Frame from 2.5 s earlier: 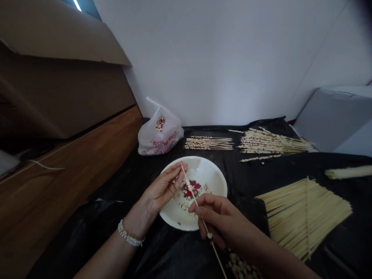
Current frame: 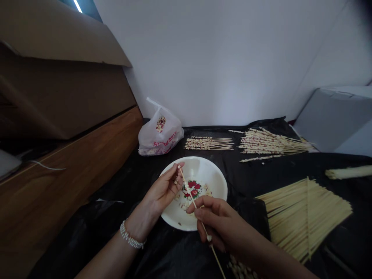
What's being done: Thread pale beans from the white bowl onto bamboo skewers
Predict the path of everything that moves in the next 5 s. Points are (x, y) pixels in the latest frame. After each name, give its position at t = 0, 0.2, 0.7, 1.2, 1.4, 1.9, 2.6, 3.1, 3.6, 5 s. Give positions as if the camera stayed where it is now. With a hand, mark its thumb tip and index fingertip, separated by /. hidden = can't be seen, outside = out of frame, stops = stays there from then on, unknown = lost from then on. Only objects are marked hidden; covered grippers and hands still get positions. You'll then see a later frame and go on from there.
bamboo skewer with threaded beans: (202, 223) (202, 223) (209, 225) (210, 228) (209, 224) (202, 224) (203, 226) (203, 226) (205, 226) (203, 224)
handful of pale beans: (176, 182) (176, 182) (180, 185) (181, 187) (181, 183) (175, 180) (175, 175) (171, 174) (171, 174) (177, 180)
left hand: (178, 167)/(182, 164) (177, 166)/(181, 164) (183, 169)/(187, 170) (187, 171)/(194, 173) (184, 174)/(190, 167) (179, 172)/(180, 161) (180, 170)/(179, 160) (181, 170)/(180, 161) (181, 170)/(182, 162) (181, 169)/(182, 168)
right hand: (191, 209)/(189, 213) (192, 208)/(187, 212) (194, 202)/(191, 208) (194, 199)/(194, 209) (194, 199)/(194, 209) (190, 209)/(188, 218) (191, 210)/(189, 218) (191, 209)/(188, 217) (192, 207)/(190, 216) (191, 211)/(192, 218)

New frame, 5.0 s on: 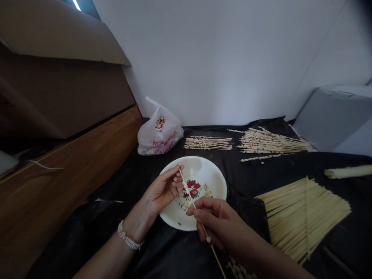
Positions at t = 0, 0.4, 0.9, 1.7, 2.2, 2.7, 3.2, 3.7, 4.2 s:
handful of pale beans: (176, 180) (181, 186) hidden hidden hidden hidden hidden hidden hidden
left hand: (181, 169)/(181, 168) (188, 175)/(191, 175) (183, 179)/(184, 165) (179, 171)/(178, 162) (180, 171)/(179, 162) (180, 170)/(181, 163) (175, 165)/(179, 163) (178, 167)/(180, 165) (182, 169)/(184, 168)
right hand: (190, 211)/(191, 218) (192, 204)/(193, 212) (191, 202)/(193, 212) (191, 209)/(188, 216) stops

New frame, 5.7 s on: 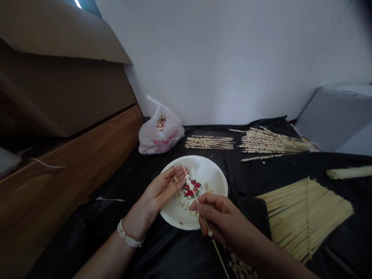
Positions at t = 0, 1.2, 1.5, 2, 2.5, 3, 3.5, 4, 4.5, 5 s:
bamboo skewer with threaded beans: (206, 222) (217, 215) (217, 215) (211, 223) (201, 225) (201, 225) (201, 225) (200, 225) (202, 223) (203, 225)
left hand: (177, 170)/(181, 165) (211, 235)/(203, 221) (207, 209)/(202, 216) (179, 172)/(182, 165) (182, 173)/(185, 165) (182, 172)/(183, 165) (182, 172)/(183, 165) (182, 172)/(184, 165) (179, 166)/(183, 164) (183, 168)/(185, 168)
right hand: (193, 203)/(194, 213) (203, 189)/(204, 199) (203, 190)/(204, 199) (197, 199)/(197, 208) (193, 215)/(190, 219) (193, 217)/(190, 221) (192, 215)/(189, 219) (192, 214)/(190, 219) (191, 212)/(189, 216) (190, 209)/(190, 215)

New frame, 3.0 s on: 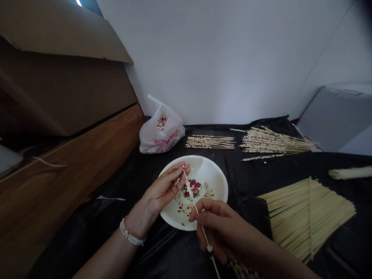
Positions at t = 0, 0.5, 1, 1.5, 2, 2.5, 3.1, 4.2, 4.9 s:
bamboo skewer with threaded beans: (202, 225) (202, 225) (201, 225) (203, 223) (204, 224) (202, 208) (204, 197) (212, 225) (215, 230)
handful of pale beans: (177, 181) (177, 181) (176, 182) (177, 181) (177, 181) (171, 176) (177, 183) (188, 197) (183, 181)
left hand: (182, 171)/(184, 164) (183, 171)/(184, 164) (183, 171)/(185, 164) (180, 165)/(183, 164) (184, 168)/(186, 167) (172, 162)/(176, 159) (183, 168)/(186, 166) (195, 180)/(199, 180) (185, 187)/(189, 167)
right hand: (194, 216)/(191, 220) (193, 214)/(190, 219) (193, 214)/(191, 218) (192, 211)/(190, 216) (191, 209)/(191, 215) (196, 200)/(187, 217) (201, 196)/(196, 221) (198, 199)/(191, 217) (199, 196)/(194, 209)

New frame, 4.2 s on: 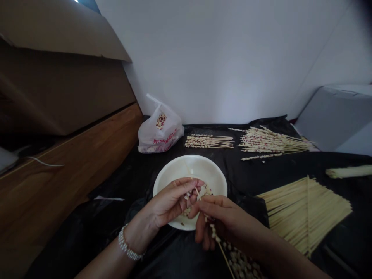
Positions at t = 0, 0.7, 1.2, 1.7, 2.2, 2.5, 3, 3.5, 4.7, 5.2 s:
handful of pale beans: (187, 196) (182, 180) (180, 180) (180, 176) (179, 177) (179, 178) (178, 178) (178, 178) (182, 186) (178, 182)
left hand: (195, 179)/(199, 180) (184, 187)/(189, 166) (184, 174)/(189, 167) (187, 179)/(190, 167) (190, 178)/(189, 169) (190, 178)/(190, 170) (191, 178)/(189, 170) (191, 179)/(188, 170) (189, 171)/(193, 172) (183, 168)/(187, 167)
right hand: (197, 198)/(191, 216) (199, 195)/(193, 208) (199, 195)/(194, 209) (198, 197)/(193, 210) (197, 199)/(192, 211) (197, 200)/(193, 211) (197, 202)/(192, 211) (197, 200)/(193, 210) (196, 196)/(192, 209) (195, 199)/(194, 218)

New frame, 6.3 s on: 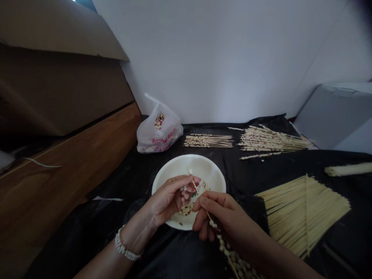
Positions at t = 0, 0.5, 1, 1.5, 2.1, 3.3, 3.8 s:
bamboo skewer with threaded beans: (214, 227) (215, 223) (211, 224) (209, 224) (208, 224) stops
handful of pale beans: (184, 190) (178, 183) (176, 181) (177, 182) (177, 184) (178, 186) (179, 186)
left hand: (195, 178)/(199, 182) (185, 178)/(188, 166) (179, 170)/(183, 165) (185, 178)/(187, 166) (185, 173)/(186, 164) stops

